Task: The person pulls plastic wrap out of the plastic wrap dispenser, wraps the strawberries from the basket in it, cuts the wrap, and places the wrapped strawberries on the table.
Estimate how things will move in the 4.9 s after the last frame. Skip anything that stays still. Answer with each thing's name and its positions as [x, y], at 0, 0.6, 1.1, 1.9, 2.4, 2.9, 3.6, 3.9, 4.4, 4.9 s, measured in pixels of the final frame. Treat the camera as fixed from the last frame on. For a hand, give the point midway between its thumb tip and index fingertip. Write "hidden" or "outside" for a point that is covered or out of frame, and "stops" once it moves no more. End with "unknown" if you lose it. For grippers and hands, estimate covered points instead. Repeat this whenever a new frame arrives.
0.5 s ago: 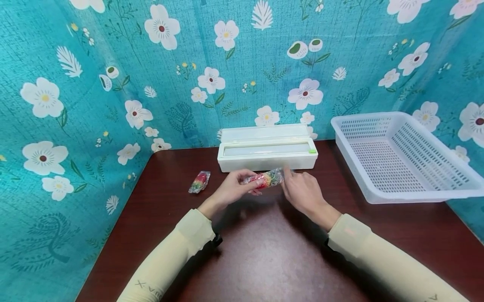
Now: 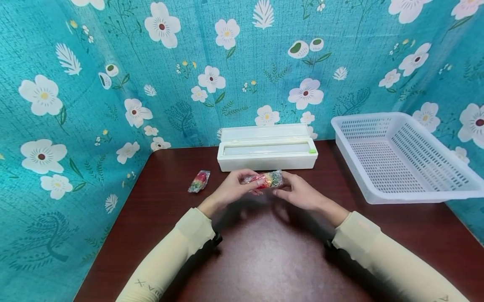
plastic-wrapped strawberry: [266, 180] [267, 180] [266, 178] [267, 186] [267, 189] [269, 186] [267, 176] [260, 180] [235, 189] hidden
left hand: [267, 182] [268, 181] [265, 177] [269, 184] [269, 189] [270, 181] [267, 182] [263, 184] [236, 190] unknown
right hand: [276, 186] [275, 183] [276, 181] [271, 190] [269, 193] [272, 189] [273, 183] [270, 186] [263, 190] unknown

